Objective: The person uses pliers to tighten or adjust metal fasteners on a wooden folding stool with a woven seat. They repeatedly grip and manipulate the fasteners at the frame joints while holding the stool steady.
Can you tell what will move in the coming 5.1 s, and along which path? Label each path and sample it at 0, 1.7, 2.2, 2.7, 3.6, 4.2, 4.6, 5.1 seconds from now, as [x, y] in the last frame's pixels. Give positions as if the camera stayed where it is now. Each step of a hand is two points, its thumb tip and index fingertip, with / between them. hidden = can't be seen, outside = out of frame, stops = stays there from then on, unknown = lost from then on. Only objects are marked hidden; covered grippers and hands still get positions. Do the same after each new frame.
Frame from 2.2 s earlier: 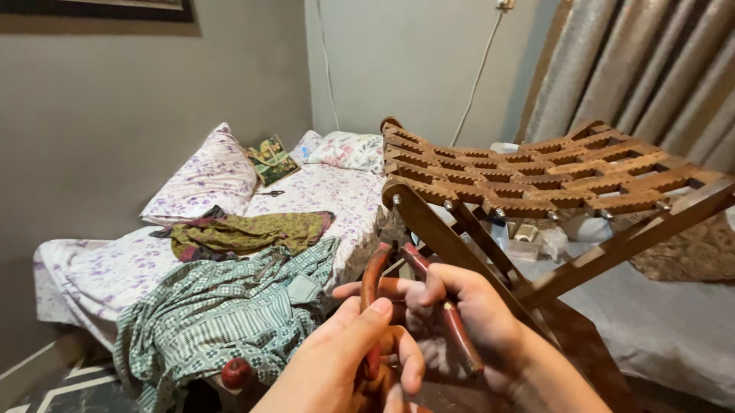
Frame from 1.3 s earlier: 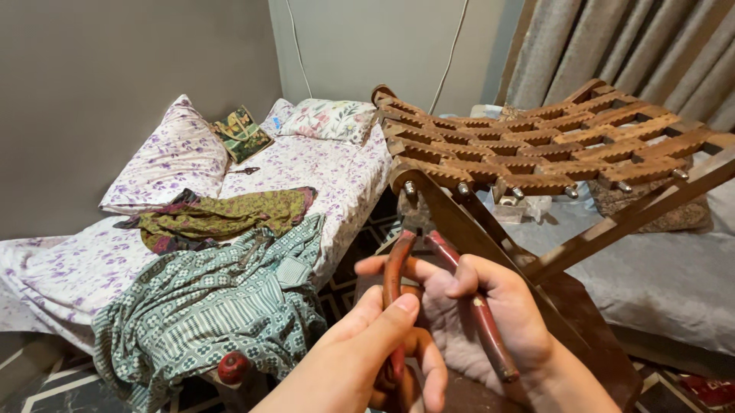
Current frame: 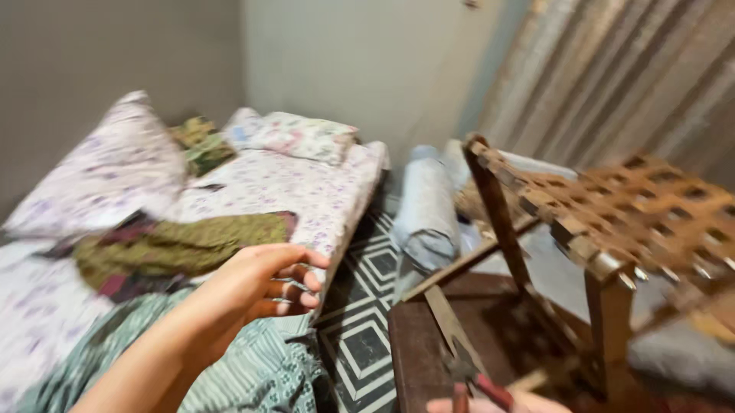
red-handled pliers: [471, 381] hidden hidden outside [679, 241] [684, 204] [693, 207] outside
left hand: [300, 250]/[318, 273] [404, 136]/[418, 136] [410, 135]/[421, 133] [407, 138]/[418, 122] [520, 245]/[540, 178] [532, 213]/[546, 185] [544, 214]/[560, 189] [534, 216]/[549, 191]

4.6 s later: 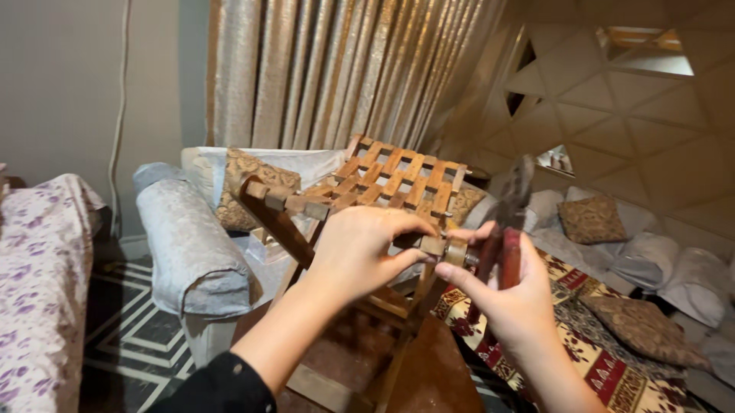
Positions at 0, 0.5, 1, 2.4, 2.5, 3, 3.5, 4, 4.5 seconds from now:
red-handled pliers: [509, 227] [574, 410] [563, 394] [582, 373] [577, 366] [575, 361] [567, 349] [572, 340] [585, 331]
left hand: [424, 257]/[429, 232] [419, 263]/[424, 238] [413, 272]/[418, 215] [566, 386]/[570, 374] [566, 386]/[567, 370] [553, 371]/[552, 356] [552, 365]/[552, 353] [578, 372]/[574, 366] [463, 298]/[480, 252]
right hand: [450, 274]/[477, 244] [560, 389]/[539, 383] [572, 395]/[538, 386] outside outside [704, 382]/[582, 356] [681, 366]/[578, 345] [660, 335]/[566, 363] [665, 317]/[573, 364]

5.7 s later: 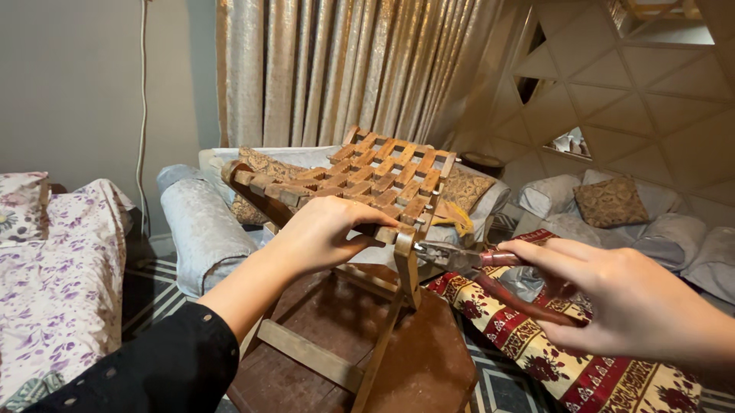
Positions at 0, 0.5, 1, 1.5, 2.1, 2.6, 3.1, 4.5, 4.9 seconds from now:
red-handled pliers: [491, 273] [483, 259] [484, 258] [487, 263] [492, 261] [494, 260] [503, 274] [510, 286] [507, 295]
left hand: [367, 244]/[393, 222] [365, 244]/[391, 221] [376, 246]/[395, 208] [532, 313]/[518, 316] [527, 264]/[531, 253] [523, 268]/[522, 242] [529, 293]/[527, 260] [543, 284]/[533, 271] [517, 279]/[528, 276]
right hand: [548, 324]/[499, 242] [553, 296]/[500, 247] [551, 283]/[500, 243] [542, 274]/[519, 241] [554, 293]/[536, 249] [606, 272]/[564, 261] [591, 316]/[566, 276] [591, 322]/[579, 281] [576, 379]/[559, 293]

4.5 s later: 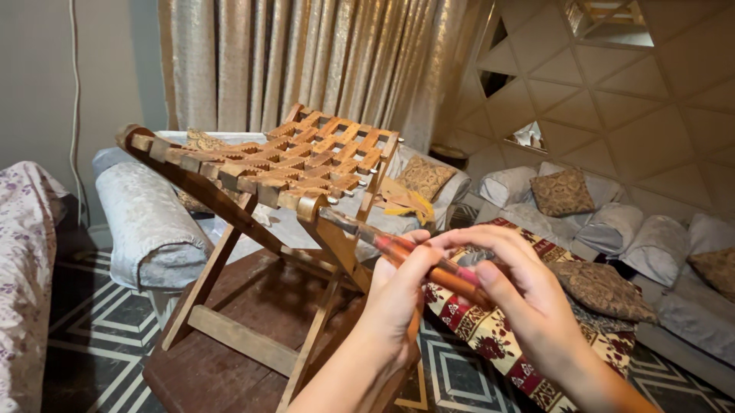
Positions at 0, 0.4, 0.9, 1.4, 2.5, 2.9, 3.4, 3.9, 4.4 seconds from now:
red-handled pliers: [400, 250] [398, 260] [407, 237] [404, 249] [395, 259] [400, 252] [400, 253] [398, 249] [401, 241]
left hand: [430, 247]/[426, 236] [407, 243]/[417, 240] [441, 216]/[448, 232] [417, 225]/[440, 221] [416, 230]/[426, 225] [415, 227]/[424, 220] [423, 229]/[414, 219] [416, 226]/[414, 219] [427, 223]/[428, 225]
right hand: [470, 283]/[459, 243] [454, 340]/[451, 258] [475, 279]/[471, 221] [464, 315]/[480, 230] [448, 318]/[451, 262] [448, 317]/[471, 242] [450, 281]/[452, 254] [453, 324]/[486, 229] [469, 285]/[475, 234]

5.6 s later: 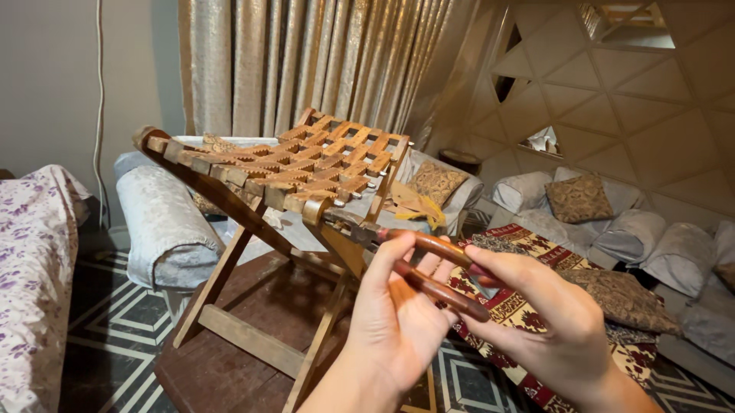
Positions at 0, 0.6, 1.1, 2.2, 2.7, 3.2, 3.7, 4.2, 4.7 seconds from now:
left hand: [409, 238]/[427, 237] [432, 282]/[428, 253] [420, 233]/[446, 241] [420, 244]/[429, 233] [415, 230]/[430, 244] [394, 234]/[417, 235] [376, 239]/[407, 232] [425, 229]/[415, 232] [412, 240]/[401, 237]
right hand: [467, 316]/[477, 252] [449, 325]/[454, 261] [459, 308]/[468, 239] [483, 296]/[468, 264] [466, 314]/[479, 246] [473, 323]/[477, 258] [465, 327]/[463, 261] [472, 322]/[480, 248] [458, 316]/[479, 259]

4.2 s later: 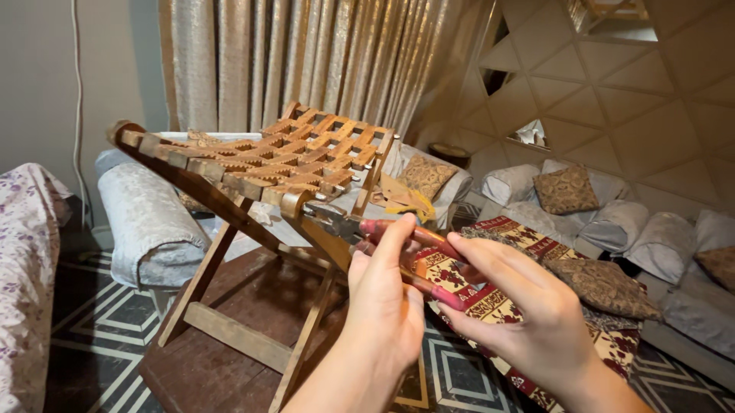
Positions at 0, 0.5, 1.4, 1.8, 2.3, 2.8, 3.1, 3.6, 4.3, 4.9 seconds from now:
red-handled pliers: [381, 243] [378, 244] [376, 244] [376, 242] [377, 265] [372, 269] [379, 258] [374, 269] [377, 249] [377, 259]
left hand: [404, 220]/[396, 224] [392, 232]/[383, 229] [419, 231]/[417, 223] [428, 224]/[426, 232] [413, 251]/[413, 257] [403, 271]/[398, 253] [399, 245]/[408, 241] [402, 231]/[414, 257] [404, 225]/[401, 225] [407, 236]/[414, 246]
right hand: [451, 312]/[457, 237] [439, 306]/[459, 248] [450, 313]/[465, 240] [454, 315]/[473, 249] [436, 340]/[463, 279] [444, 335]/[433, 295] [443, 333]/[459, 252] [443, 348]/[434, 305] [462, 301]/[444, 272] [455, 323]/[463, 272]

